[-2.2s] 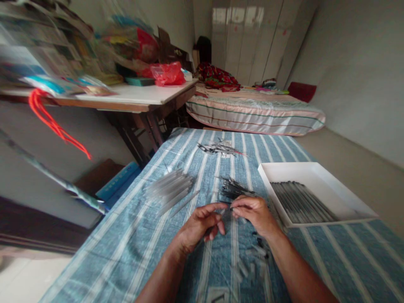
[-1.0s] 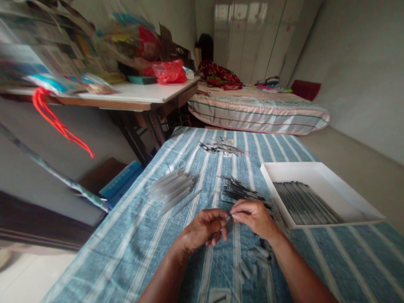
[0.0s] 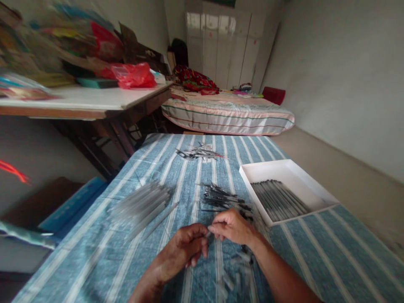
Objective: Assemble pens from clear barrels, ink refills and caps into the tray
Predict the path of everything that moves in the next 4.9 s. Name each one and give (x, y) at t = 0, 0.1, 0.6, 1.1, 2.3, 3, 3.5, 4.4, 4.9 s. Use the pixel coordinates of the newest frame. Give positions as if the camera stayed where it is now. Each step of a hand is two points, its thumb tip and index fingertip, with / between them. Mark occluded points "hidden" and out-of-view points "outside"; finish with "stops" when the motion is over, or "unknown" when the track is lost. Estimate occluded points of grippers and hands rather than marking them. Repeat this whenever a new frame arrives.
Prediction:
clear pen barrel: (206, 235) (206, 234) (206, 236) (207, 237) (204, 233) (179, 220) (180, 221) (185, 221) (184, 218)
translucent pen cap: hidden hidden hidden hidden hidden (231, 219) (222, 227) (202, 233) (197, 227)
left hand: (212, 240)/(210, 241) (211, 239)/(210, 241) (211, 241)/(212, 242) (212, 243)/(212, 242) (207, 241)/(204, 250) (185, 214)/(179, 220) (185, 214)/(183, 217) (192, 217)/(190, 221) (194, 216)/(192, 219)
right hand: (210, 230)/(215, 237) (210, 230)/(213, 234) (208, 230)/(216, 238) (208, 229)/(218, 240) (223, 207)/(227, 218) (226, 223)/(228, 226) (219, 232)/(219, 236) (204, 239)/(204, 245) (201, 233)/(199, 241)

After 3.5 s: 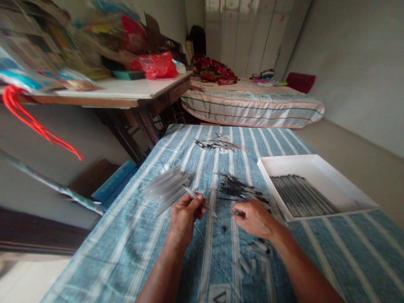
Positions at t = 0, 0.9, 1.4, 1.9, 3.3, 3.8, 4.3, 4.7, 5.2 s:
clear pen barrel: hidden hidden hidden hidden (191, 195) (201, 199) (207, 207) stops
translucent pen cap: (237, 213) (219, 215) (215, 209) hidden hidden hidden hidden hidden hidden
left hand: (205, 196)/(202, 199) (211, 199)/(208, 203) (212, 199)/(210, 202) unknown
right hand: (234, 217)/(235, 221) (221, 221)/(220, 226) (218, 215)/(216, 222) (287, 187)/(287, 193) (235, 202)/(233, 206) (233, 190)/(232, 193) (235, 194)/(234, 197) (235, 195)/(233, 198) (222, 205)/(217, 205)

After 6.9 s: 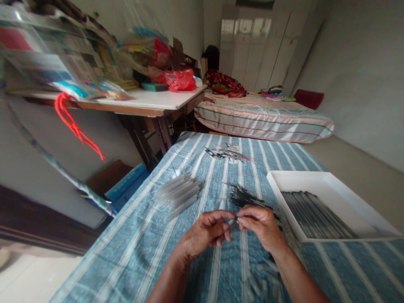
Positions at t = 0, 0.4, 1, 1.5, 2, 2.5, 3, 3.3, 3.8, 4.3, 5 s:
clear pen barrel: (226, 223) (226, 224) (228, 228) (229, 231) (228, 231) (231, 231) (231, 232) (230, 232) (231, 230) (231, 222) (231, 222)
left hand: (231, 226)/(235, 220) (232, 227)/(234, 222) (232, 231)/(235, 234) (230, 237)/(232, 238) (230, 237)/(233, 238) (231, 239)/(234, 240) (231, 240)/(234, 239) (230, 240)/(233, 239) (233, 239)/(230, 242) (231, 231)/(229, 238) (229, 230)/(226, 235)
right hand: (239, 221)/(237, 219) (238, 222)/(235, 222) (235, 228)/(232, 226) (233, 227)/(238, 240) (232, 228)/(236, 237) (233, 225)/(241, 240) (234, 225)/(242, 239) (234, 227)/(240, 237) (236, 222)/(245, 235) (242, 214)/(241, 216) (246, 213)/(246, 215)

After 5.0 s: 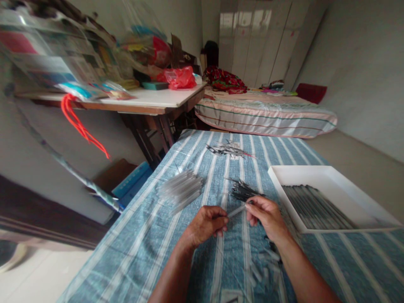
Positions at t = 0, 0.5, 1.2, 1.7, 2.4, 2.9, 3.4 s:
clear pen barrel: (232, 214) (233, 218) (220, 208) stops
left hand: (231, 221)/(228, 226) (236, 225)/(234, 231) (226, 208)/(223, 210) stops
right hand: (246, 205)/(247, 208) (241, 210)/(242, 215) (253, 204)/(250, 204) (252, 207)/(249, 202) (252, 204)/(250, 203) (251, 202)/(249, 202) (251, 203)/(247, 200)

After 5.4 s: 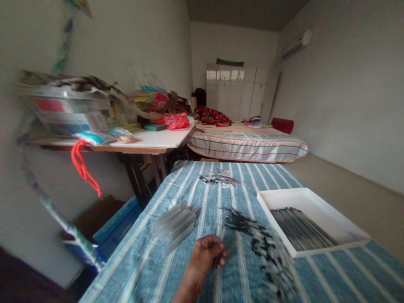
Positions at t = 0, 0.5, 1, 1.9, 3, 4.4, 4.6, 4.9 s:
clear pen barrel: (219, 249) (218, 248) (224, 241) (216, 234) (220, 237) hidden hidden hidden
translucent pen cap: hidden hidden hidden (262, 250) (231, 254) hidden hidden hidden
left hand: (227, 243)/(221, 247) (225, 242)/(220, 249) (229, 240)/(225, 244) (221, 232)/(218, 233) (223, 233)/(220, 235) (193, 236)/(194, 230) (194, 238)/(196, 234) (195, 238)/(196, 239)

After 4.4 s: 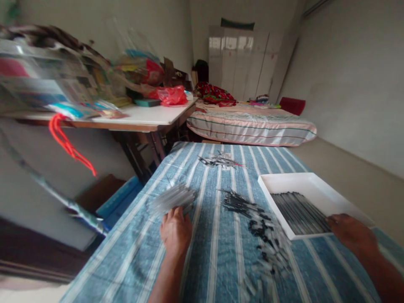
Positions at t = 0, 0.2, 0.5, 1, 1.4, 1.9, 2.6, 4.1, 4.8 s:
clear pen barrel: hidden hidden hidden hidden (203, 215) (211, 218) (224, 220) (226, 225) (224, 224)
left hand: (188, 216)/(190, 211) (189, 218)/(191, 214) (191, 218)/(192, 219) (187, 214)/(191, 214) (211, 216)/(211, 209) (217, 219)/(219, 215) (225, 227)/(229, 224) stops
right hand: (329, 218)/(330, 226) (325, 216)/(322, 222) (280, 217)/(277, 221) (250, 211)/(247, 216) (247, 210)/(243, 213) (245, 212)/(240, 217) (239, 216)/(234, 214) (239, 221)/(239, 220) (236, 218)/(236, 216)

